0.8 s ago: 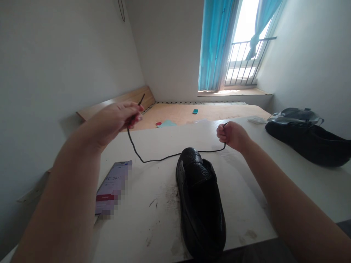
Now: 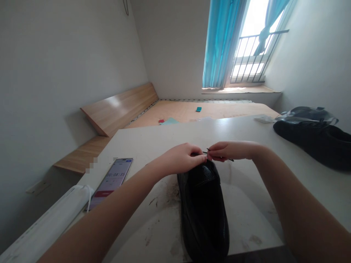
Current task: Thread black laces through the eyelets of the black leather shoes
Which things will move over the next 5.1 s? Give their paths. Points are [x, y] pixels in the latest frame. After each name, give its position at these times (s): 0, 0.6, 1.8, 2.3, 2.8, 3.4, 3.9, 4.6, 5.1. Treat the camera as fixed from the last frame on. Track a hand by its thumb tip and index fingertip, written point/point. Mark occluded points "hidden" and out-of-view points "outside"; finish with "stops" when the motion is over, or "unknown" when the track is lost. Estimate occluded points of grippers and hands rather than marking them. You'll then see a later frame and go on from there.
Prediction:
black shoelace: [215, 156] [202, 157] [160, 159] [207, 160] [205, 159] [214, 158] [177, 154] [156, 177] [154, 178]
left hand: [207, 157]/[202, 164] [202, 168]/[206, 166] [208, 159]/[205, 165] [207, 164]/[205, 169] [208, 165]/[205, 167] [205, 156]/[200, 161] [191, 132]/[184, 146] [178, 169]/[172, 173] [177, 170]/[175, 175]
right hand: [208, 156]/[213, 163] [215, 172]/[221, 178] [224, 173]/[221, 183] [221, 172]/[216, 182] [221, 167]/[218, 176] [208, 153]/[210, 161] [208, 126]/[207, 139] [191, 166]/[190, 165] [191, 166]/[190, 165]

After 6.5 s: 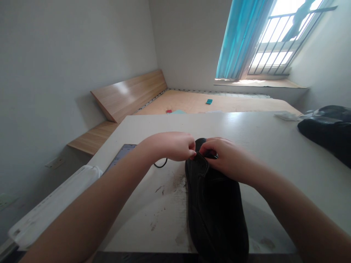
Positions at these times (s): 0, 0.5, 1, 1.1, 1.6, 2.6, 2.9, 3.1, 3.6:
black shoelace: [163, 165] [163, 166] [210, 143] [211, 143] [198, 94] [218, 149] [215, 145] [216, 147] [217, 143]
left hand: [195, 156]/[188, 161] [194, 160]/[185, 164] [172, 153]/[180, 142] [183, 149]/[192, 130] [198, 109]/[213, 82] [212, 131]/[207, 135] [208, 129]/[209, 128] [206, 127]/[211, 123] [217, 120]/[216, 126]
right hand: [203, 157]/[200, 159] [202, 157]/[201, 160] [239, 121]/[245, 128] [242, 126]/[246, 133] [221, 138]/[226, 144] [213, 128]/[219, 139] [219, 126]/[221, 121] [216, 122]/[214, 125] [217, 119]/[214, 120]

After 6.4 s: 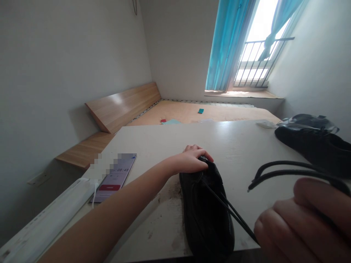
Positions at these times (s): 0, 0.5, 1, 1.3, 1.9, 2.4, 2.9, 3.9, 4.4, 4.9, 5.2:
black shoelace: hidden [227, 170] [220, 144] [212, 139] [217, 133] [203, 155] [208, 157] [199, 160] [198, 161] [201, 161] [202, 162]
black leather shoe: [206, 205] [206, 205] [206, 204] [204, 199] stops
left hand: [203, 168]/[212, 163] [208, 173]/[211, 162] [206, 152]/[211, 163] [201, 136]/[207, 141] [217, 143]/[218, 150] [152, 91]/[151, 98] [179, 138]/[180, 144] [183, 167]/[179, 174] [186, 169]/[182, 176] [198, 187]/[185, 179] [194, 184]/[186, 177]

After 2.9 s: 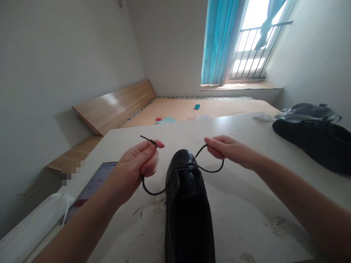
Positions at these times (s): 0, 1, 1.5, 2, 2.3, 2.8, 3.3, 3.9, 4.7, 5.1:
black shoelace: [192, 164] [183, 166] [184, 167] [186, 167] [188, 168] [187, 166] [188, 167] [188, 165] [184, 168] [168, 170]
left hand: [156, 143]/[157, 151] [164, 177]/[161, 184] [168, 178]/[165, 185] [182, 200]/[169, 189] [177, 196]/[170, 186] [178, 196]/[172, 185] [179, 196]/[184, 173] [164, 187]/[173, 177] [167, 180]/[172, 173] [165, 180]/[171, 169]
right hand: [204, 140]/[217, 155] [206, 184]/[217, 187] [204, 184]/[213, 194] [203, 186]/[213, 189] [205, 182]/[208, 192] [198, 176]/[203, 183] [200, 189]/[194, 171] [207, 180]/[198, 184] [183, 149]/[182, 161] [174, 173]/[176, 180]

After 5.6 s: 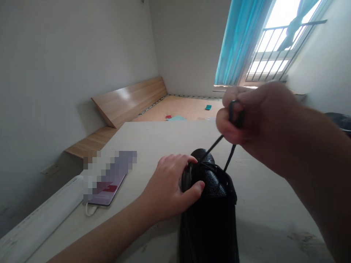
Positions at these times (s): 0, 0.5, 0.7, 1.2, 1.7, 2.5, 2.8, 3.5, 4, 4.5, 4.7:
black shoelace: [214, 148] [232, 142] [229, 143] [228, 150] [231, 137] [210, 146] [208, 167] stops
left hand: [200, 182]/[198, 165] [198, 181]/[195, 169] [199, 182]/[197, 171] [213, 168]/[210, 165] [207, 125]/[229, 138] unknown

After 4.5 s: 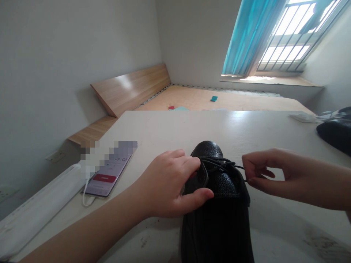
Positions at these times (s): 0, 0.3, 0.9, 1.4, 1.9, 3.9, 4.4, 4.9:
black shoelace: [218, 162] [218, 163] [215, 162] [217, 162] [206, 162] [243, 175] hidden [224, 172]
black leather shoe: [217, 205] [216, 205] [217, 205] [218, 207] [220, 211] [219, 222] [217, 211] [219, 224]
left hand: [215, 192]/[193, 182] [215, 194]/[197, 176] [194, 183]/[201, 179] [203, 172]/[203, 176] [206, 164]/[212, 161] [216, 197]/[212, 151] [217, 195]/[213, 155] [216, 192]/[213, 164]
right hand: [244, 182]/[259, 188] [239, 186]/[255, 190] [237, 192]/[229, 185] [238, 181]/[230, 185] [215, 166]/[217, 176] unknown

